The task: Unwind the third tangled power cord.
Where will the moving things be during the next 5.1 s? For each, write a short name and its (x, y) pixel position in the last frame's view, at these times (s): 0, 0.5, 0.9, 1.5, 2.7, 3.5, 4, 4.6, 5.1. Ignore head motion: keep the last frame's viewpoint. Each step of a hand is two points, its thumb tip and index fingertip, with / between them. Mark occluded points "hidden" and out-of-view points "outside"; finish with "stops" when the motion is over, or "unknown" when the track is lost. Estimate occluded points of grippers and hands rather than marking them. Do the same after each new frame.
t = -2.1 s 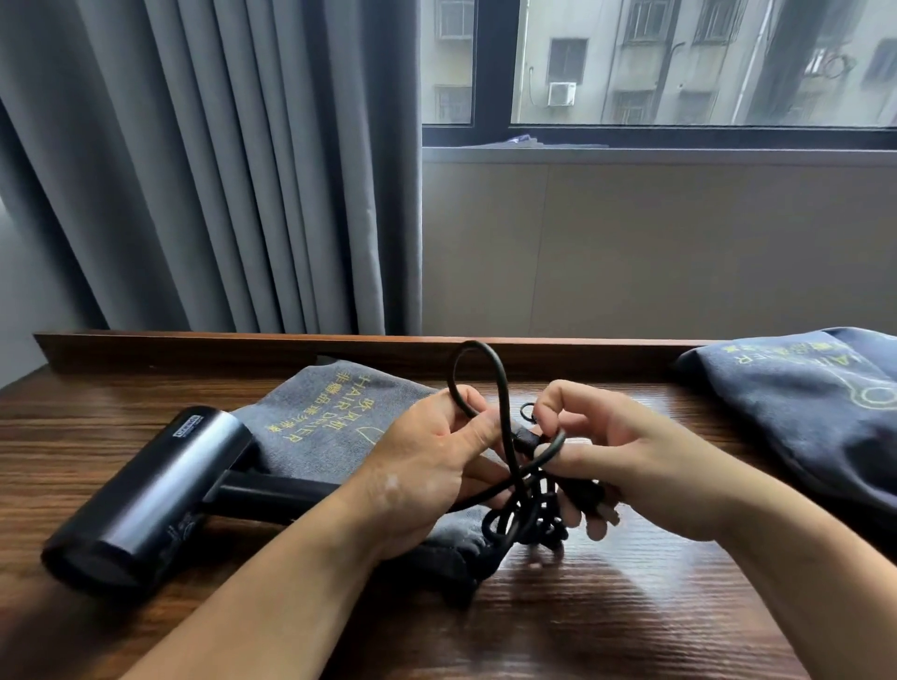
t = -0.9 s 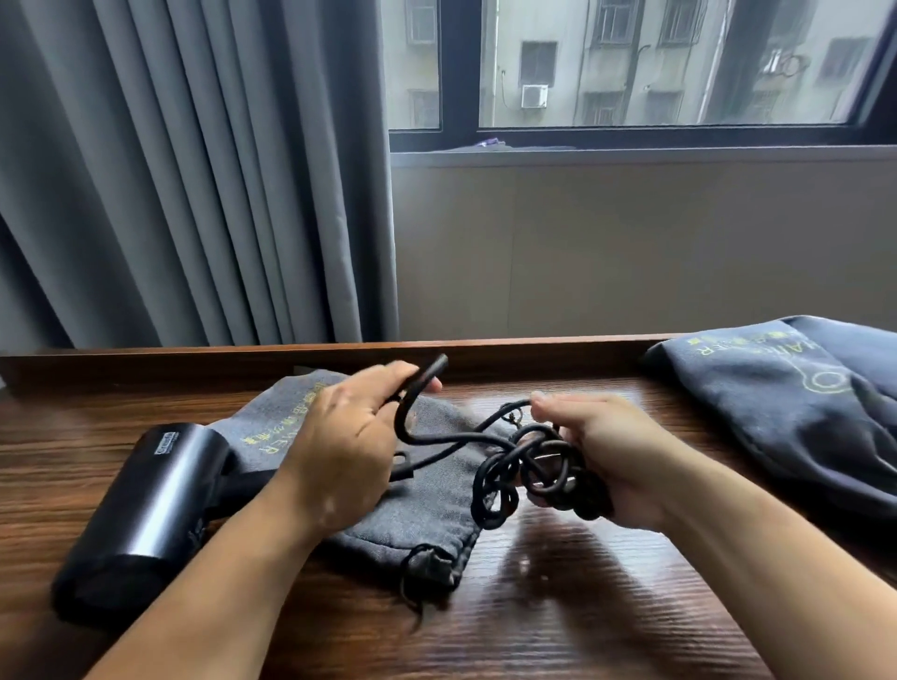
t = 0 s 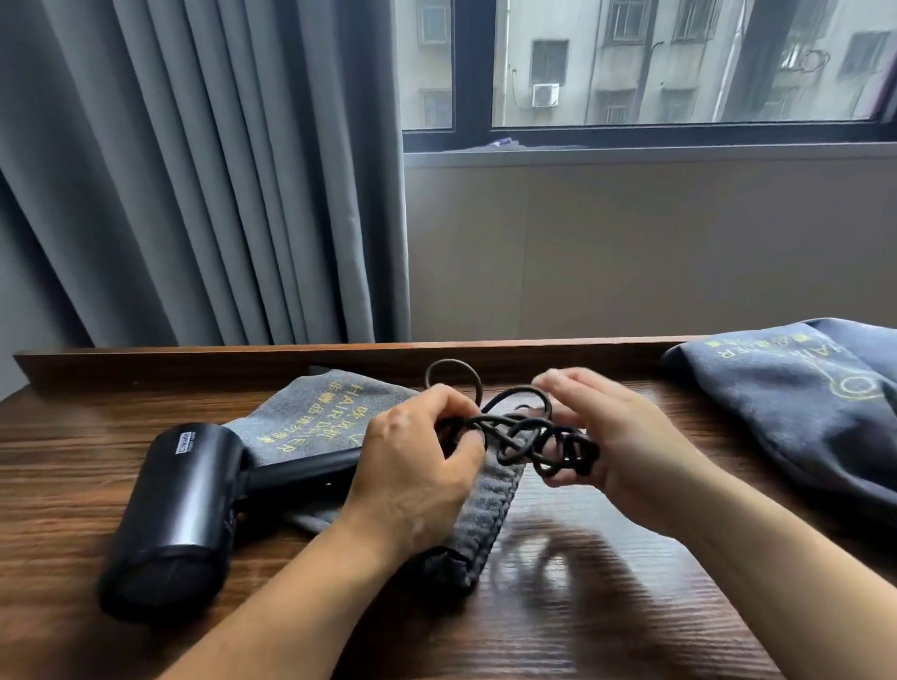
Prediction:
black power cord with plug: (516, 432) (489, 420) (491, 429) (485, 408) (496, 406) (476, 417) (492, 422) (474, 392) (508, 454)
black hair dryer: (193, 508) (193, 511) (195, 511) (189, 511) (187, 514) (167, 519) (178, 517) (171, 518) (169, 522)
left hand: (481, 430)/(483, 423) (437, 397)/(440, 393) (435, 403)/(437, 405) (430, 382)/(430, 391) (456, 413)/(444, 438) (437, 413)/(431, 377) (461, 420)/(469, 399) (401, 383)/(415, 391) (503, 416)/(478, 372)
right hand: (535, 378)/(527, 392) (514, 447)/(516, 438) (496, 481)/(526, 456) (473, 490)/(510, 462) (533, 387)/(538, 413) (506, 432)/(498, 456) (525, 419)/(506, 423) (550, 403)/(540, 414) (610, 341)/(599, 349)

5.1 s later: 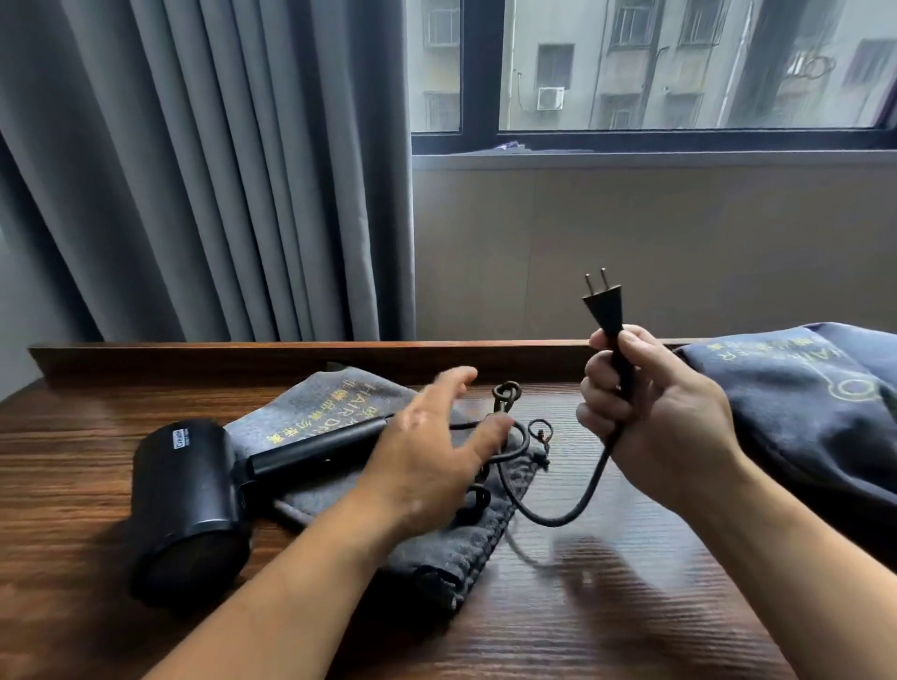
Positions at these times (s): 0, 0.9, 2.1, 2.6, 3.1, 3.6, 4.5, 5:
black power cord with plug: (513, 449) (494, 407) (464, 450) (465, 464) (482, 463) (470, 470) (493, 475) (518, 453)
left hand: (508, 411)/(484, 369) (476, 427)/(452, 421) (457, 391)/(467, 386) (477, 397)/(489, 389) (507, 397)/(499, 389) (484, 409)/(505, 415) (403, 322)/(406, 359) (489, 405)/(447, 445)
right hand: (614, 340)/(602, 347) (494, 428)/(539, 428) (534, 385)/(525, 375) (510, 419)/(523, 412) (505, 404)/(527, 377) (485, 440)/(529, 424) (484, 467)/(479, 425) (517, 422)/(513, 386)

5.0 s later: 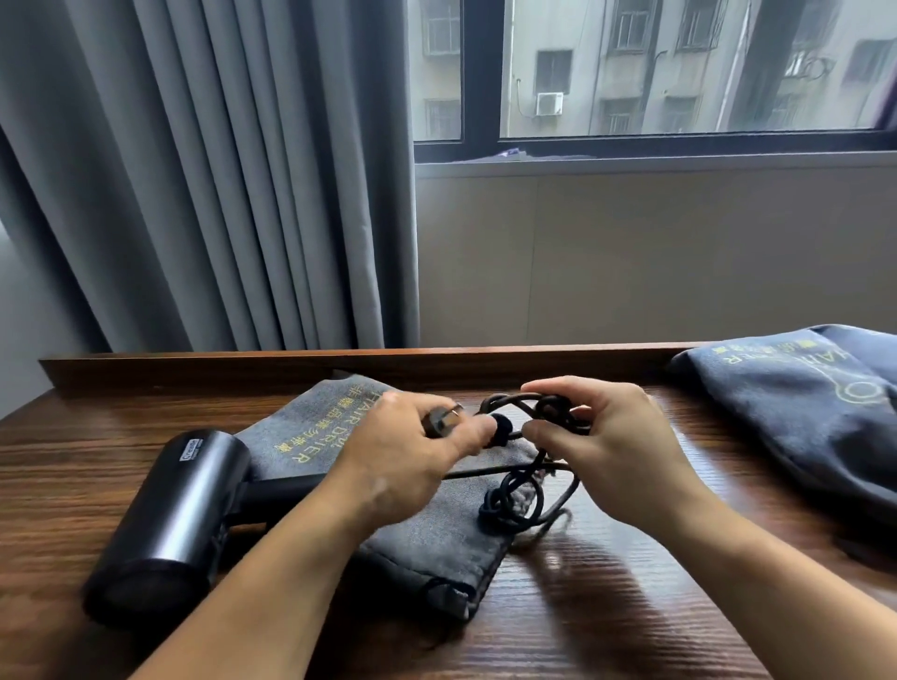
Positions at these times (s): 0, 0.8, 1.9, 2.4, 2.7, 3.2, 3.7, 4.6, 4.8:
black power cord with plug: (526, 460) (541, 461) (555, 478) (526, 433) (521, 447) (524, 465) (525, 444) (487, 421) (482, 437)
left hand: (496, 412)/(455, 452) (539, 488)/(504, 498) (490, 488)/(512, 477) (409, 379)/(412, 381) (430, 415)/(419, 403) (495, 424)/(494, 398) (469, 394)/(481, 419) (448, 365)/(470, 386) (473, 407)/(459, 397)
right hand: (524, 428)/(519, 393) (527, 419)/(523, 408) (538, 403)/(546, 435) (521, 451)/(500, 421) (518, 430)/(497, 421) (517, 420)/(488, 428) (542, 393)/(519, 394) (504, 373)/(504, 383) (488, 396)/(483, 401)

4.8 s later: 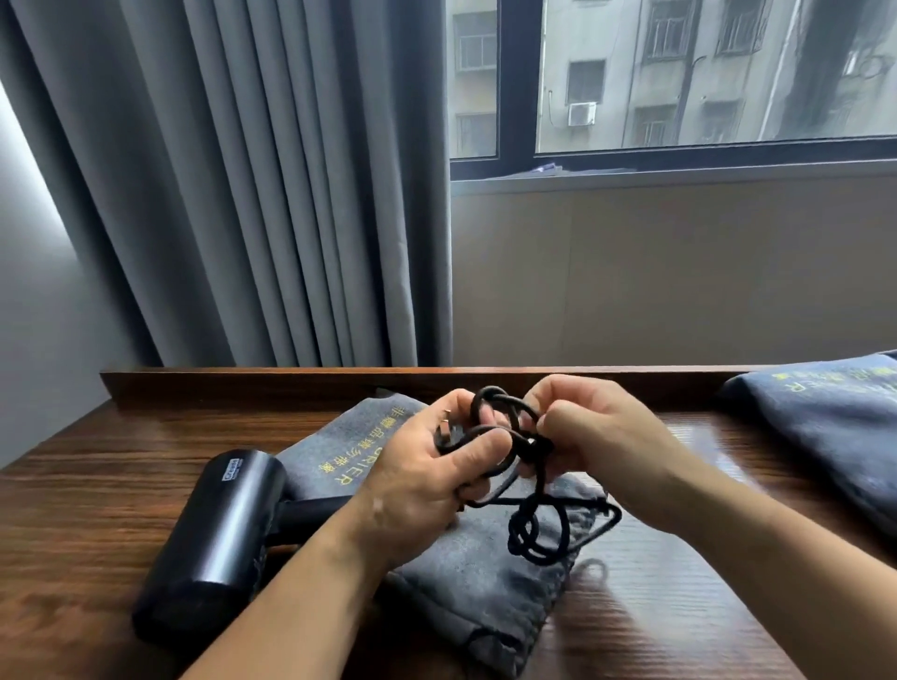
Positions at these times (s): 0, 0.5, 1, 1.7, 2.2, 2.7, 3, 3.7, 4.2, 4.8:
black power cord with plug: (526, 470) (545, 489) (543, 483) (536, 483) (536, 478) (537, 477) (534, 470) (488, 450) (497, 453) (517, 457)
left hand: (516, 438)/(500, 426) (543, 462)/(523, 440) (457, 434)/(513, 421) (519, 447)/(492, 430) (506, 434)/(488, 415) (511, 444)/(495, 410) (501, 429)/(495, 400) (436, 403)/(440, 386) (399, 398)/(423, 392) (468, 398)/(468, 398)
right hand: (532, 426)/(526, 431) (537, 413)/(552, 425) (542, 415)/(538, 408) (525, 429)/(513, 407) (533, 422)/(508, 400) (532, 419)/(508, 402) (529, 415)/(510, 389) (626, 332)/(622, 344) (584, 377)/(584, 372) (547, 388)/(560, 393)

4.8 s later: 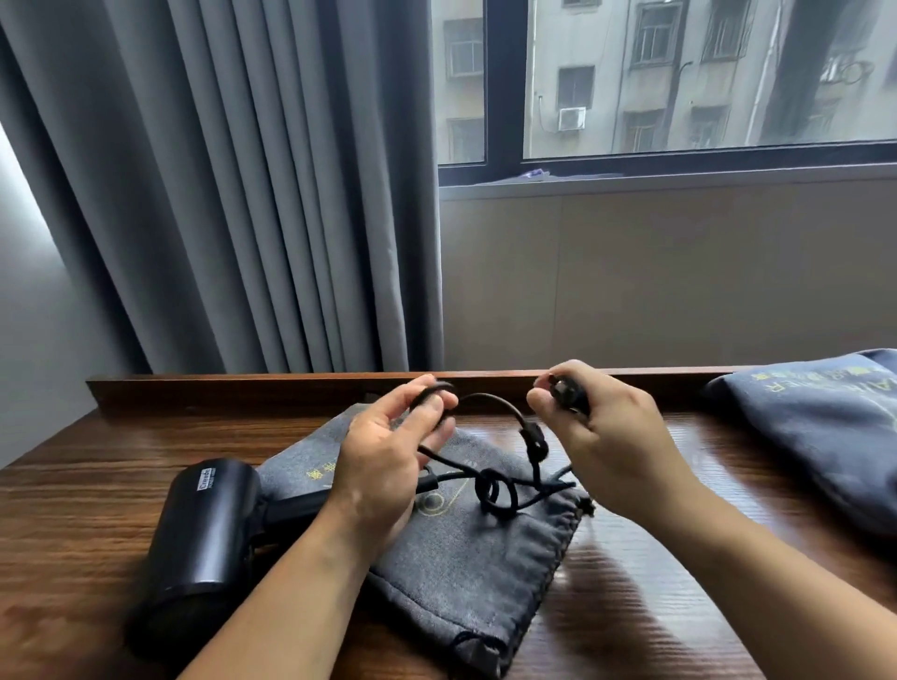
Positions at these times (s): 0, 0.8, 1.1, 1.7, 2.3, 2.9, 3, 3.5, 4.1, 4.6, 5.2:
black power cord with plug: (502, 460) (518, 472) (508, 477) (514, 496) (508, 487) (502, 494) (507, 496) (504, 492) (511, 470) (517, 458) (508, 448)
left hand: (454, 403)/(453, 403) (501, 436)/(501, 424) (490, 428)/(482, 394) (499, 440)/(523, 400) (463, 410)/(488, 427) (453, 414)/(469, 409) (465, 430)/(503, 401) (439, 398)/(460, 395) (502, 426)/(491, 433) (474, 428)/(496, 404) (455, 405)/(465, 417)
right hand: (532, 392)/(544, 397) (527, 413)/(535, 422) (536, 404)/(530, 414) (508, 438)/(524, 421) (508, 456)/(530, 450) (500, 455)/(534, 466) (502, 452)/(534, 467) (508, 441)/(534, 457) (535, 406)/(545, 414) (544, 397)/(549, 404) (565, 391)/(576, 387)

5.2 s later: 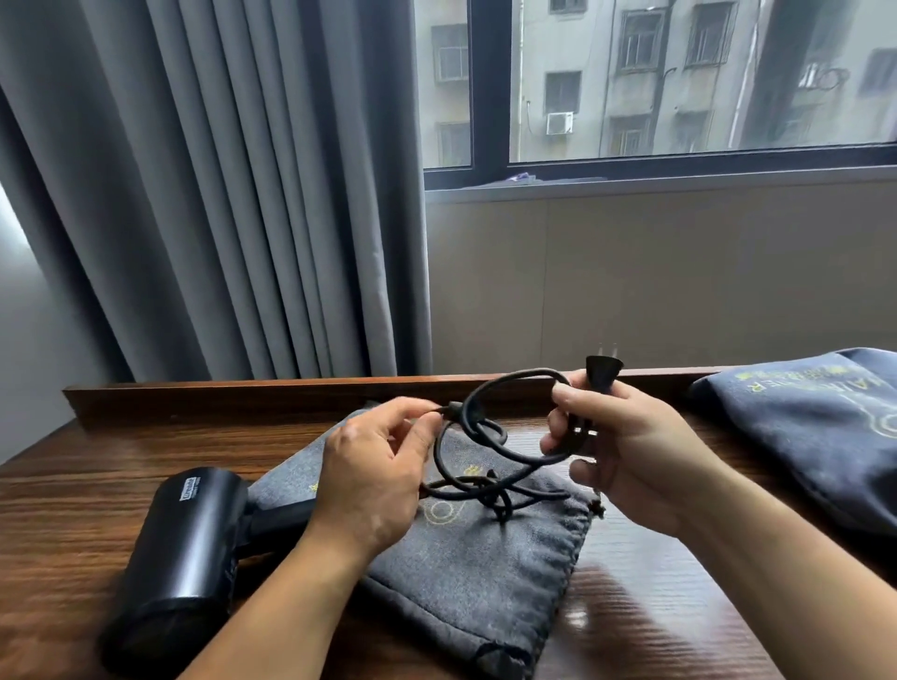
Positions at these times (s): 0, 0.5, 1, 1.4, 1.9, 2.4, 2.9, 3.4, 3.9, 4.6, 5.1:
black power cord with plug: (493, 451) (505, 459) (510, 485) (510, 485) (476, 489) (491, 520) (480, 522) (497, 517) (470, 486) (437, 468) (379, 415)
black hair dryer: (196, 558) (196, 558) (196, 558) (196, 558) (196, 558) (196, 558) (196, 558) (196, 558) (152, 567) (160, 548) (111, 561)
left hand: (440, 409)/(450, 421) (491, 468)/(487, 443) (452, 441)/(474, 443) (475, 431)/(478, 433) (378, 381)/(404, 383) (489, 449)/(507, 464) (441, 436)/(465, 411) (489, 526)/(473, 472) (460, 452)/(437, 437) (427, 409)/(427, 430) (280, 370)/(302, 371)
right hand: (549, 394)/(560, 389) (535, 399)/(547, 398) (533, 428)/(503, 411) (547, 402)/(541, 374) (544, 414)/(548, 419) (532, 407)/(525, 451) (545, 436)/(536, 423) (519, 445)/(529, 450) (498, 409)/(490, 448) (495, 409)/(472, 391) (600, 320)/(616, 316)

